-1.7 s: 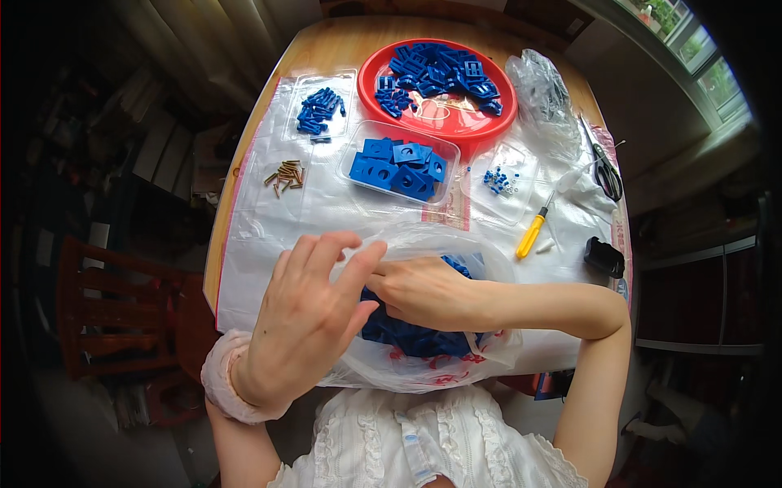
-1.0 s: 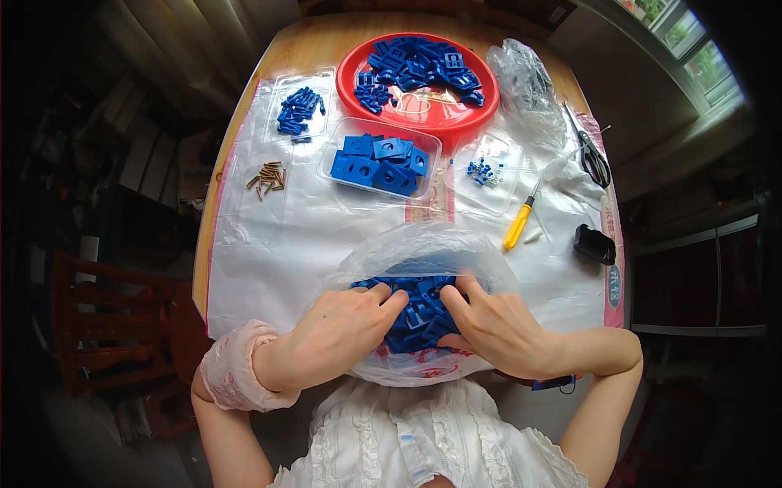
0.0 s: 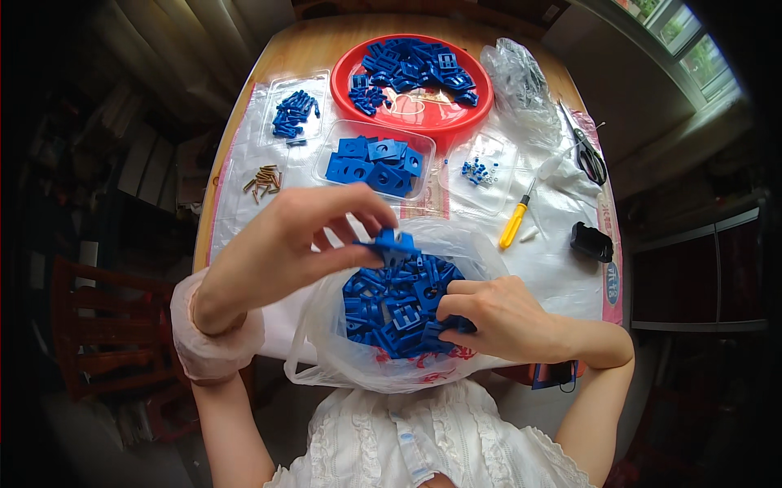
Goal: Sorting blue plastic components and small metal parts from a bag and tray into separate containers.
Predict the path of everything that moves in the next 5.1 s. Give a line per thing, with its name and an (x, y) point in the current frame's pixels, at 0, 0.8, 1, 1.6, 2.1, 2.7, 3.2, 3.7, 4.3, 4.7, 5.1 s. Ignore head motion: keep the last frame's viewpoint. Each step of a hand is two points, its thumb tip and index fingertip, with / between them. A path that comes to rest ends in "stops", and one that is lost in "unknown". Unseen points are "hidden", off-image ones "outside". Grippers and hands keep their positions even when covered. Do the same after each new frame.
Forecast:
blue plastic housing pieces: (393, 248) (444, 103) (446, 112) stops
blue plastic housing pieces: (450, 327) (463, 96) (458, 98) (469, 95) stops
blue square plate with hole: hidden hidden hidden hidden hidden hidden (385, 284) (373, 253) (368, 151) stops
blue square plate with hole: hidden hidden hidden hidden hidden hidden hidden (425, 303) (406, 162) (405, 180) (405, 180)
left hand: (374, 256)/(391, 223) (435, 100)/(430, 96) (426, 98)/(426, 90) (385, 252)/(386, 236) (381, 313)/(387, 300) (375, 296)/(375, 286) (369, 288)/(373, 281) (360, 257)/(365, 247) (361, 146)/(367, 125) (365, 271)/(368, 257) (374, 297)/(371, 293)
right hand: (450, 336)/(451, 320) (454, 83)/(460, 86) (453, 81)/(465, 82) (459, 244)/(456, 236) (448, 299)/(440, 288) (444, 293)/(432, 282) (442, 301)/(426, 281) (449, 321)/(419, 282) (416, 173)/(412, 146) (445, 268)/(446, 259) (443, 301)/(438, 294)

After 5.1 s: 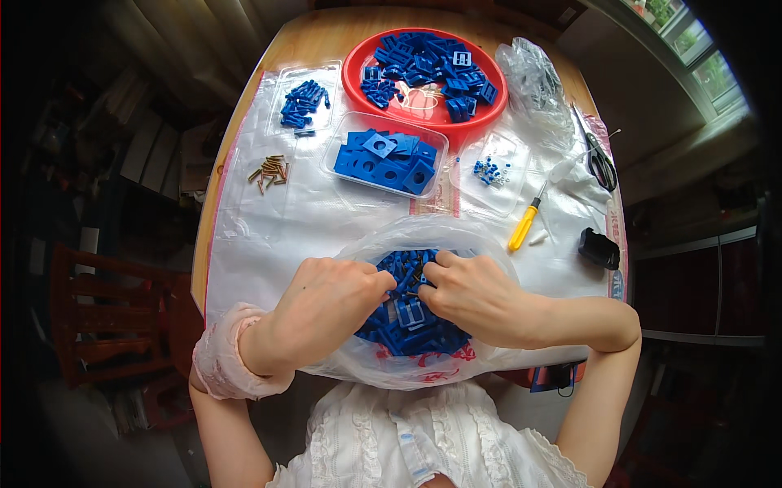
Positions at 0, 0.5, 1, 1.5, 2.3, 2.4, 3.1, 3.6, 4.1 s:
blue square plate with hole: hidden hidden (427, 276) (431, 248) (414, 144) stops
bunch of blue plastic housings: hidden hidden hidden hidden hidden hidden (390, 309) (371, 292) (363, 292)
left hand: (378, 297)/(376, 292) (365, 294)/(366, 281) (401, 332)/(401, 318) (423, 337)/(413, 315) (395, 329)/(413, 309) (392, 330)/(410, 310) (386, 338)/(404, 316) (373, 310)/(383, 284) (372, 308)/(377, 280)
right hand: (448, 302)/(444, 295) (445, 294)/(439, 288) (441, 280)/(447, 274) (453, 242)/(459, 244) (463, 306)/(459, 300) (462, 308)/(452, 301) (443, 293)/(443, 283) (443, 284)/(443, 282) (467, 288)/(456, 279)

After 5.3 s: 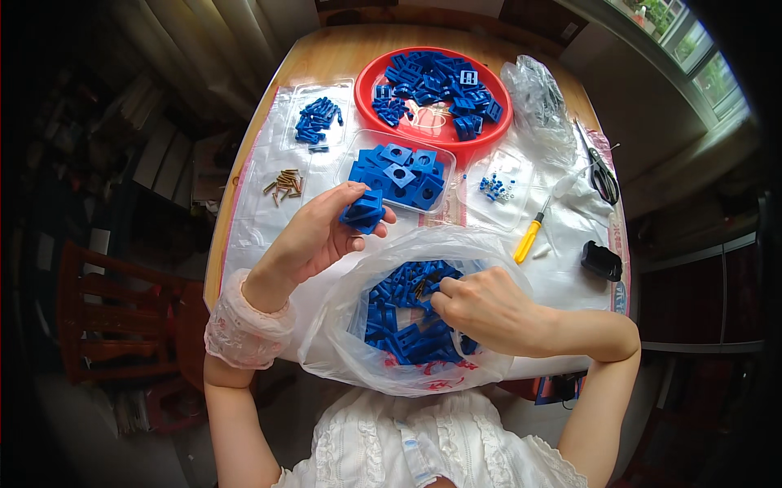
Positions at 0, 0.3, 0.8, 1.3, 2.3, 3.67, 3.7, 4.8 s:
blue square plate with hole: (430, 289) (430, 199) (396, 154) stops
bunch of blue plastic housings: (363, 211) (361, 213) (396, 209) (412, 169) (465, 113) stops
left hand: (358, 182)/(376, 196) (354, 187)/(376, 198) (400, 182)/(420, 179) (409, 155)/(423, 154) (356, 353)/(365, 341) (369, 305)/(362, 282) (370, 305)/(362, 283) (381, 288)/(378, 260)
right hand: (457, 312)/(453, 310) (443, 213)/(451, 203) (401, 228)/(376, 184) (431, 178)/(405, 151) (435, 351)/(415, 329) (414, 309)/(393, 270) (414, 308)/(392, 268) (405, 281)/(393, 252)

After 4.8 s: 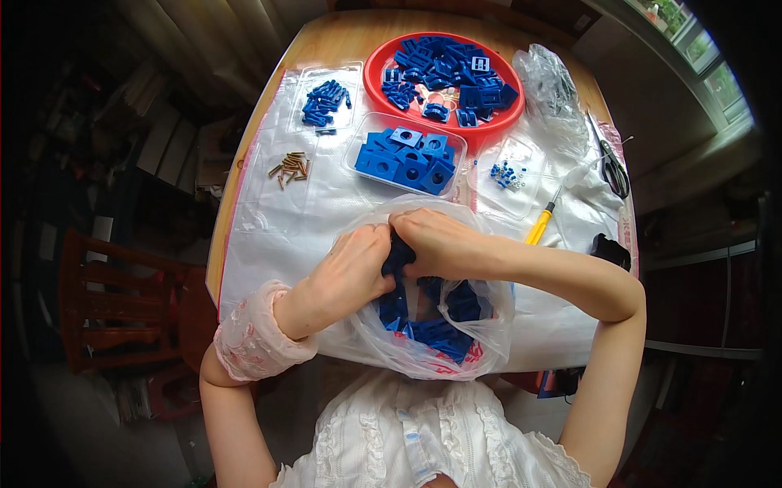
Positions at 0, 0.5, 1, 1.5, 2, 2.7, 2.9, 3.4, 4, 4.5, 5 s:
handful of blue plastic pins: (397, 254) (392, 246) (396, 252) (387, 261) (398, 265) (393, 271) (393, 279) (401, 286) (402, 292) (403, 267) (407, 267)
left hand: (388, 273)/(386, 244) (381, 262)/(394, 226) (378, 211)/(417, 219) (388, 223)/(415, 227) (390, 224)/(422, 220) (394, 231)/(428, 213) (397, 235)/(433, 219) (395, 243)/(426, 240) (399, 250)/(433, 247) (392, 236)/(424, 226) (397, 239)/(427, 220)
right hand: (413, 268)/(402, 236) (404, 261)/(398, 228) (412, 266)/(407, 230) (403, 264)/(393, 247) (417, 256)/(414, 244) (426, 287)/(412, 273) (427, 288)/(405, 275) (433, 298)/(418, 273) (412, 281)/(389, 274) (420, 188)/(413, 208) (425, 124)/(415, 128)

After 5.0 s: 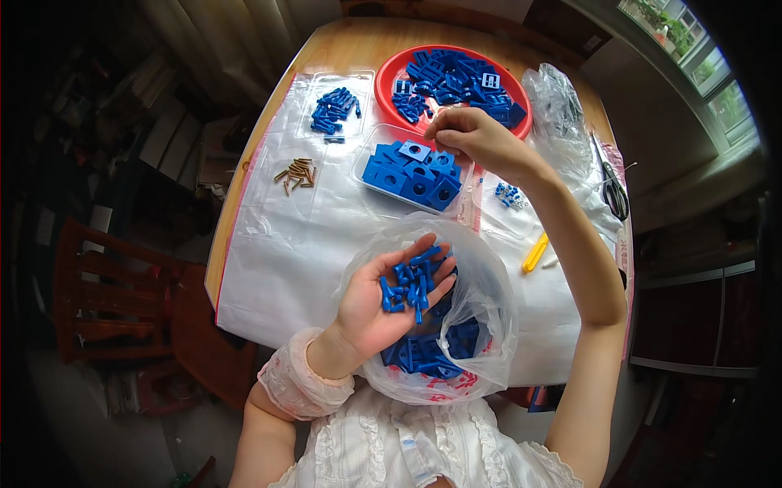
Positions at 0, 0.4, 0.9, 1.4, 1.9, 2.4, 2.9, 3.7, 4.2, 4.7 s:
handful of blue plastic pins: (411, 282) (410, 282) (398, 293) (404, 292) (306, 102) (338, 116) stops
left hand: (402, 253)/(432, 236) (402, 251)/(432, 236) (398, 248)/(424, 243) (397, 247)/(425, 240) (299, 86)/(318, 74) (338, 82)/(348, 80) (346, 83)/(362, 84) (370, 302)/(376, 276) (387, 307)/(387, 278) (395, 300)/(395, 279)
right hand: (435, 140)/(425, 143) (429, 116)/(421, 110) (417, 285)/(414, 277) (424, 283)/(417, 268) (492, 295)/(487, 286) (502, 320)/(499, 311) (487, 336)/(479, 324) (436, 309)/(419, 274) (427, 307)/(412, 276) (424, 304)/(419, 287)

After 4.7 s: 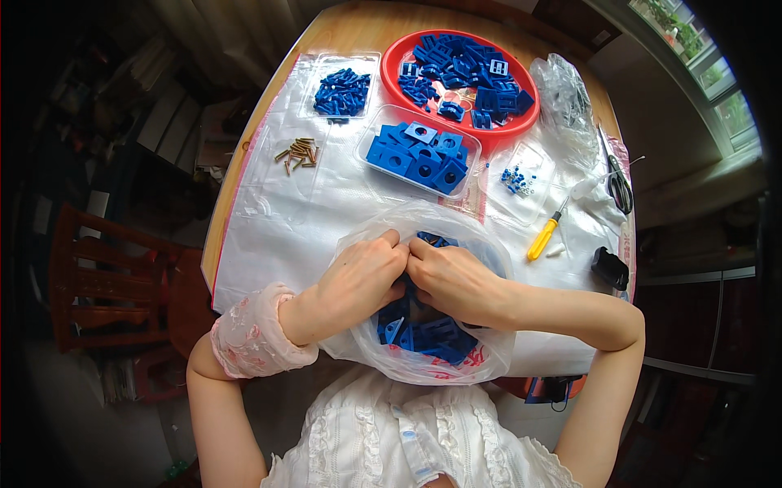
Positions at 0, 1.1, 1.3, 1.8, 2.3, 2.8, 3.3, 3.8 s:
small handful of blue plastic pins: hidden (409, 262) (405, 277) (383, 268) (382, 269) (388, 270) (395, 278) (382, 264)
left hand: (396, 285)/(397, 263) (409, 234)/(436, 250) (413, 232)/(437, 243) (396, 243)/(416, 251) (395, 250)/(417, 249) (398, 251)/(420, 248) (409, 246)/(431, 252) (388, 231)/(410, 240)
right hand: (426, 290)/(421, 271) (416, 271)/(411, 258) (418, 262)/(411, 259) (454, 300)/(442, 285) (459, 313)/(440, 300) (454, 314)/(442, 308) (434, 294)/(431, 279) (426, 305)/(428, 294)

